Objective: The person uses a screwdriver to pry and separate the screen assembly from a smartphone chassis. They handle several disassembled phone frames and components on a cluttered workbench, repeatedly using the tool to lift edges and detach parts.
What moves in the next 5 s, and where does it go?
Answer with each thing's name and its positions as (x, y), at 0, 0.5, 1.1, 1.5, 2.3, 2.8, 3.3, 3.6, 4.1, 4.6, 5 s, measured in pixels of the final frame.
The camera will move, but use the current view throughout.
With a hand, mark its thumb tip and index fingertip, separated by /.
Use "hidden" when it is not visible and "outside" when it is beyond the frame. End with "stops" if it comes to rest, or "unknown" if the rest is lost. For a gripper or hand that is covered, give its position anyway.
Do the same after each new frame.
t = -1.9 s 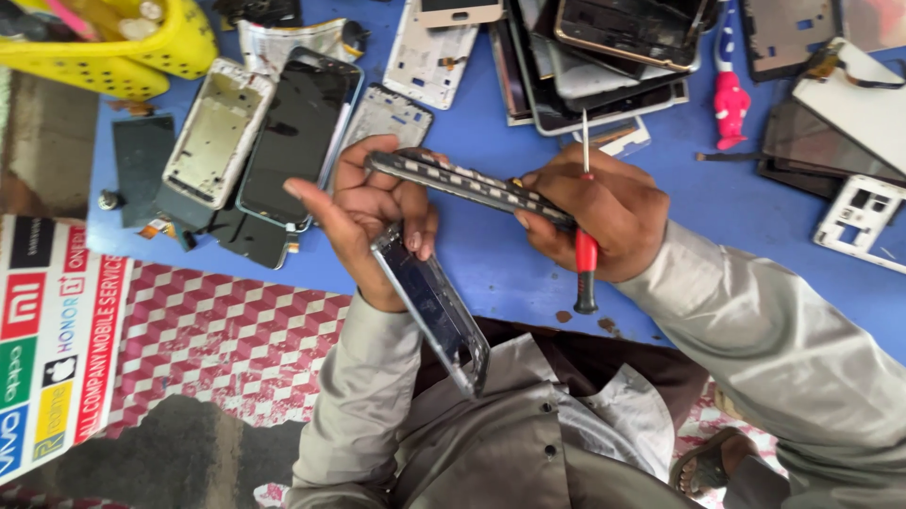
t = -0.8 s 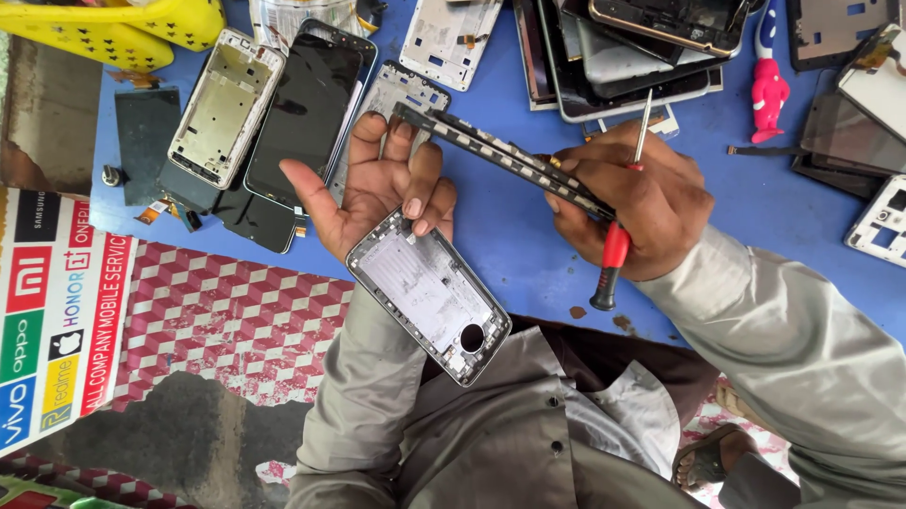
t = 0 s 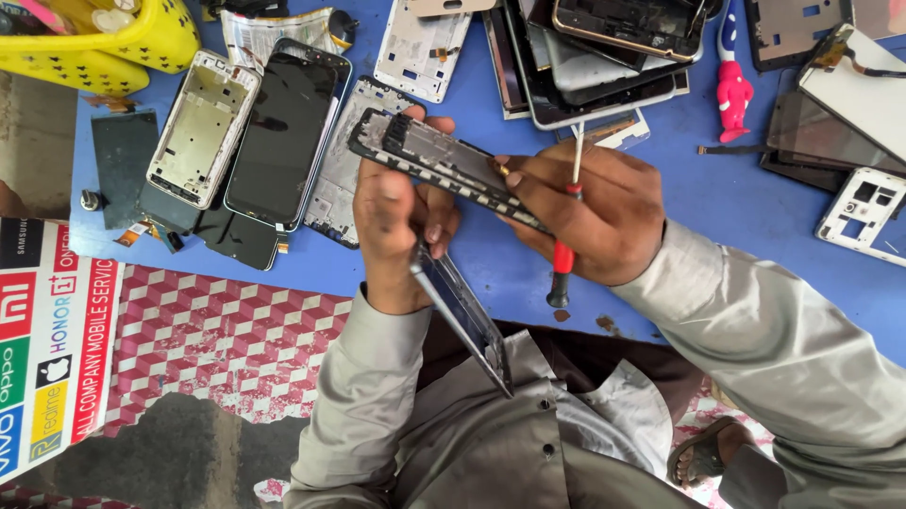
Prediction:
red and black screwdriver: (566, 243) (553, 260) (527, 251) (530, 243) (560, 189) (573, 169) (568, 165) (574, 169) (575, 172) (616, 173) (619, 183)
gray phone back housing with round camera hole: (462, 317) (466, 314) (453, 313) (459, 289) (482, 203) (486, 177) (483, 174) (486, 174) (484, 177) (518, 156) (519, 155)
metal-backed screen assembly with gold flex cable: (450, 167) (417, 191) (345, 233) (306, 240) (407, 286) (434, 259) (435, 259) (439, 251) (439, 250) (410, 208) (377, 174)
left hand: (371, 185)/(413, 113) (373, 177)/(393, 129) (254, 259)/(301, 169) (226, 295)/(231, 207) (454, 341)/(355, 268) (438, 329)/(389, 241) (468, 305)/(384, 230) (472, 292)/(389, 213) (472, 291)/(420, 212) (433, 259)/(393, 198) (403, 214)/(356, 167)
right hand: (502, 208)/(519, 180) (482, 272)/(491, 204) (480, 268)/(485, 236) (491, 263)/(485, 251) (513, 196)/(514, 190) (522, 169)/(521, 165) (523, 167)/(520, 162) (525, 166)/(522, 157) (523, 170)/(520, 161) (573, 147)/(568, 140) (581, 145)/(577, 141)

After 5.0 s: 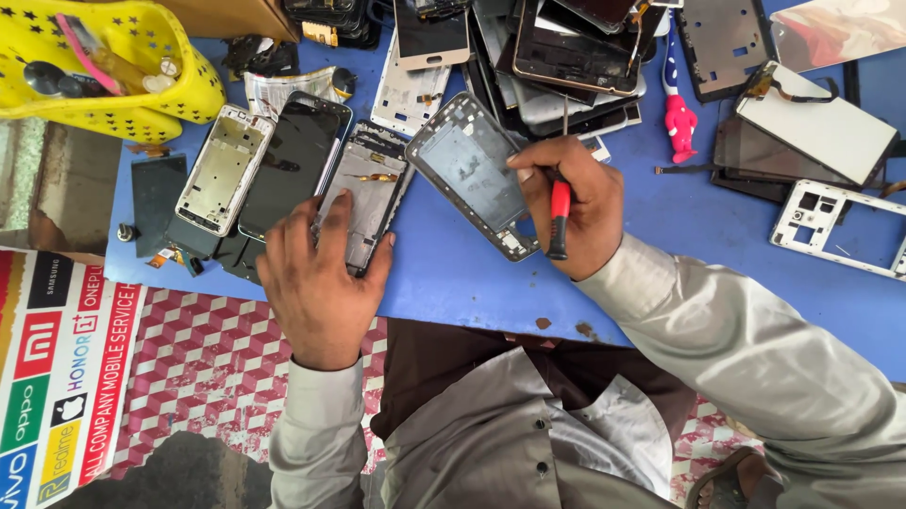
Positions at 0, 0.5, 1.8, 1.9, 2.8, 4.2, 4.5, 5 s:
red and black screwdriver: (561, 195) (553, 197) (554, 202) (553, 202) (553, 204) (566, 219) (557, 199) (570, 186)
gray phone back housing with round camera hole: (476, 177) (472, 182) (472, 189) (471, 188) (471, 190) (507, 150) (512, 152) (515, 164)
metal-backed screen assembly with gold flex cable: (361, 202) (353, 191) (346, 196) (344, 195) (339, 189) stops
glossy black phone screen: (294, 164) (280, 165) (285, 163) (284, 163) (276, 159) (276, 168) stops
left hand: (386, 236)/(342, 196) (381, 226)/(334, 185) (367, 223)/(315, 199) (364, 222)/(314, 199) (365, 222)/(304, 200) (436, 75)/(554, 90) (449, 67)/(563, 100) (457, 71)/(557, 101)
right hand: (527, 166)/(522, 162) (517, 172)/(513, 166) (518, 176)/(514, 170) (519, 177)/(515, 170) (518, 180)/(513, 174) (521, 203)/(523, 162) (517, 176)/(534, 158) (533, 162)/(548, 139)

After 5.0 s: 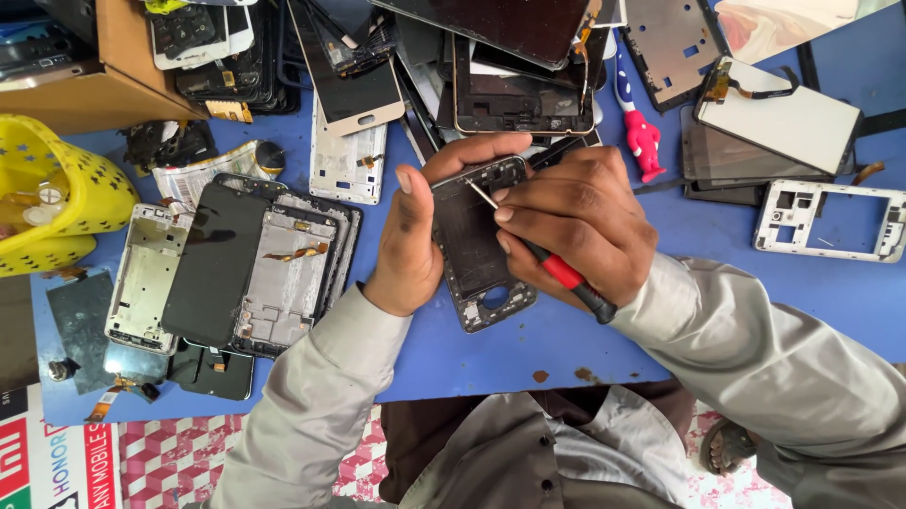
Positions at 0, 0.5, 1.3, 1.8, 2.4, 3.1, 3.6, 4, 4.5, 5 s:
gray phone back housing with round camera hole: (480, 245) (491, 246) (497, 252) (500, 250) (489, 245) (490, 250) stops
left hand: (391, 170)/(514, 151) (416, 181)/(515, 152) (440, 180)/(512, 149) (443, 190)/(511, 151) (421, 205)/(504, 166) (423, 200)/(508, 168) (426, 206)/(509, 173) (425, 206)/(506, 175) (422, 202)/(507, 174) (429, 206)/(507, 173)

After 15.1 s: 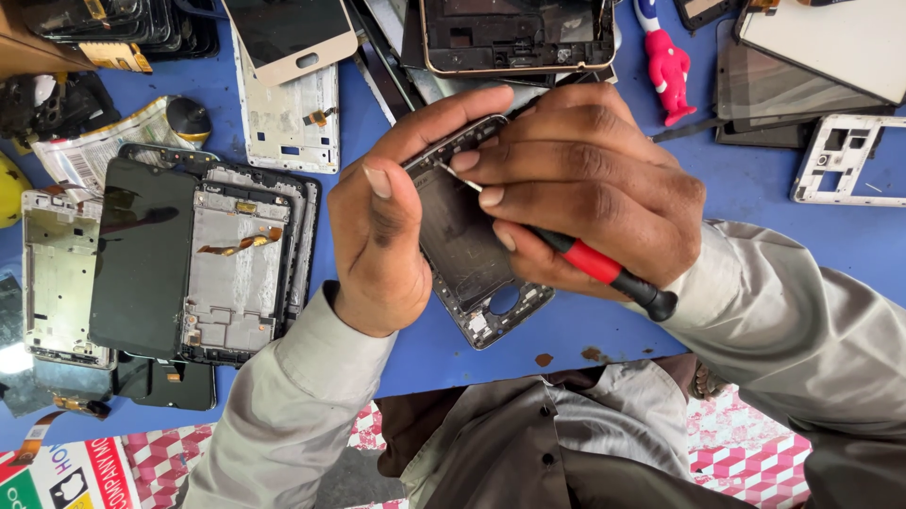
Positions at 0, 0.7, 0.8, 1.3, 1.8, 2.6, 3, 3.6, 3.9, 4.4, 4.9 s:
red and black screwdriver: (562, 245) (552, 244) (556, 247) (553, 257) stops

